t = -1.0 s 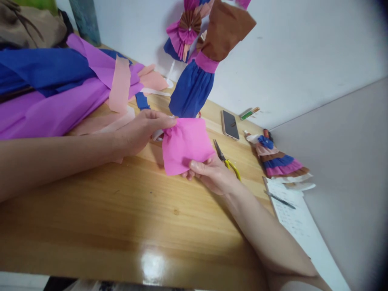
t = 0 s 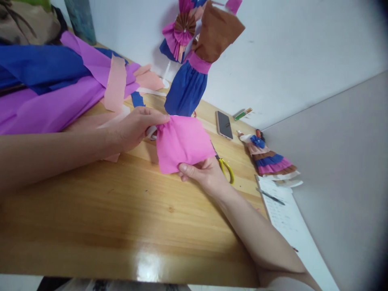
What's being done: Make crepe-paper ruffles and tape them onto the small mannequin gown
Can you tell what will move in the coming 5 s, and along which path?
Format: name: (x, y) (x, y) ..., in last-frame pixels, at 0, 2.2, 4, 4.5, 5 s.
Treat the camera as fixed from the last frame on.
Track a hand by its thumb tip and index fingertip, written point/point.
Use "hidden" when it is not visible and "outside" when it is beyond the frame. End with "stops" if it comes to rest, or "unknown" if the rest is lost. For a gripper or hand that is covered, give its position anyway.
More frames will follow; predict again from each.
pink crepe paper piece: (184, 143) (181, 175) (187, 170) stops
white tape roll: (152, 133) hidden hidden hidden (179, 144)
right hand: (176, 168)/(179, 169) (188, 169)/(182, 174) (186, 161)/(186, 170) (186, 161)/(192, 175) (188, 161)/(195, 174)

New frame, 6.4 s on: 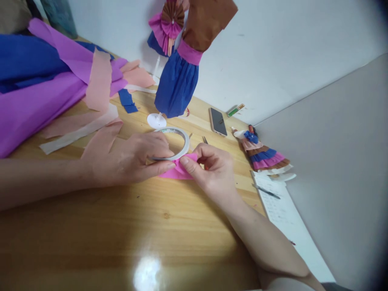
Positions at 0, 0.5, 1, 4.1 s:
pink crepe paper piece: (178, 168) (180, 169) (177, 169) (182, 148)
white tape roll: (172, 145) (172, 144) (172, 144) (168, 126)
left hand: (168, 155)/(154, 164) (166, 153)/(155, 157) (168, 158)/(154, 162) (168, 131)/(155, 148)
right hand: (178, 157)/(194, 170) (188, 155)/(191, 163) (185, 159)/(187, 168) (195, 154)/(192, 155)

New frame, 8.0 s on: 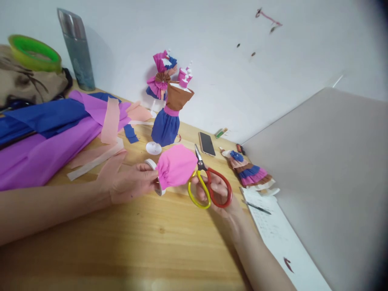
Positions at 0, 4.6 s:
scissors with red and yellow handles: (205, 178) (195, 215)
right hand: (209, 185)/(201, 181) (189, 214)/(179, 210)

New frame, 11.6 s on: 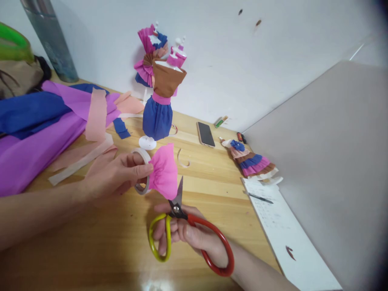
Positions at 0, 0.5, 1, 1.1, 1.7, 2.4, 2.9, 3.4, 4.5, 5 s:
pink crepe paper piece: hidden (165, 180) (166, 185) (166, 186) (168, 192) (168, 192) (168, 192) (168, 193) hidden (142, 167)
white tape roll: hidden (142, 174) (144, 179) (144, 180) (146, 187) (146, 187) (146, 186) (146, 186) hidden (125, 153)
scissors with red and yellow handles: (182, 222) (192, 220) (192, 218) (192, 218) (191, 218) (193, 218) (193, 218) (194, 220) (193, 222) (181, 226)
right hand: (183, 232)/(157, 211) (194, 215)/(166, 215) (193, 216)/(170, 221) (194, 216)/(170, 217) (191, 211)/(173, 221) (189, 211)/(176, 221) (191, 210)/(179, 222) (189, 208)/(180, 223) (188, 209)/(174, 222) (166, 237)/(170, 217)

